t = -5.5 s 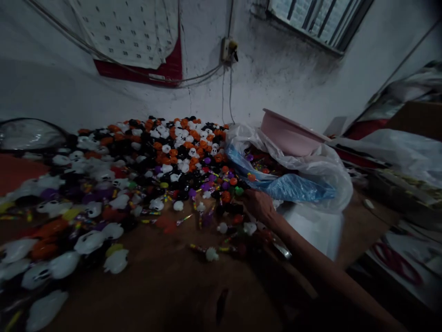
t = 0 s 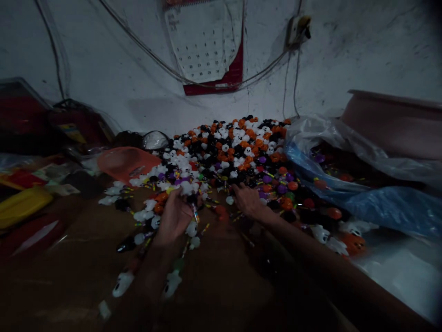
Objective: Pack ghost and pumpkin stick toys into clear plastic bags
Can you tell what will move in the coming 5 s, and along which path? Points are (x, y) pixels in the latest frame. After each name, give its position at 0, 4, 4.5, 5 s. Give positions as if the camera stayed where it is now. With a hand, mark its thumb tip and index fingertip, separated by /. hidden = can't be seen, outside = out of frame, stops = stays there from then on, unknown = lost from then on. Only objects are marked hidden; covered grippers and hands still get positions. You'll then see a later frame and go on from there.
left hand: (186, 187)/(195, 188) outside unknown

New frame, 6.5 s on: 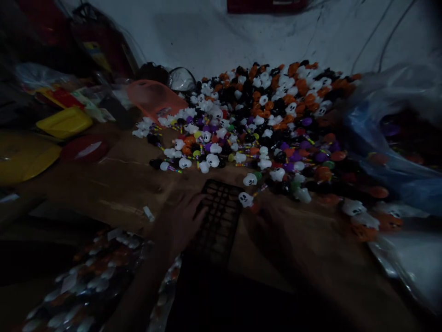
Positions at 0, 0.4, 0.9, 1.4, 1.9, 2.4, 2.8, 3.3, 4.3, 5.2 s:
black plastic grid rack: (216, 224) (228, 221) (223, 226) (225, 229) (227, 227) (225, 225) (224, 223) (226, 229) (229, 217) (229, 217)
ghost stick toy with orange ball: (246, 199) (247, 195) (211, 185) (190, 177) (187, 190) (188, 190) (183, 188) (188, 190) (196, 186) (195, 190)
left hand: (203, 208)/(206, 198) (212, 218)/(214, 214) (196, 202)/(197, 190) (199, 201)/(198, 195) stops
right hand: (257, 215)/(257, 210) (260, 211)/(253, 205) (222, 200)/(221, 198) (197, 192)/(198, 192) (197, 197)/(198, 195) (200, 196)/(196, 193) (196, 196)/(195, 192) (198, 196)/(196, 195) (196, 194)/(199, 195) (267, 189)/(268, 193)

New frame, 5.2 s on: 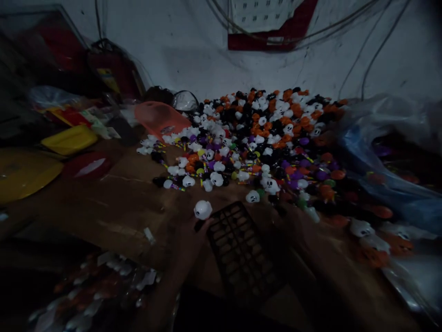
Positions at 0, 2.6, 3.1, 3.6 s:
ghost stick toy with orange ball: (202, 210) hidden hidden (201, 200)
left hand: (212, 219)/(209, 217) (245, 161)/(242, 158) (240, 143)/(234, 131) (254, 135)/(249, 136)

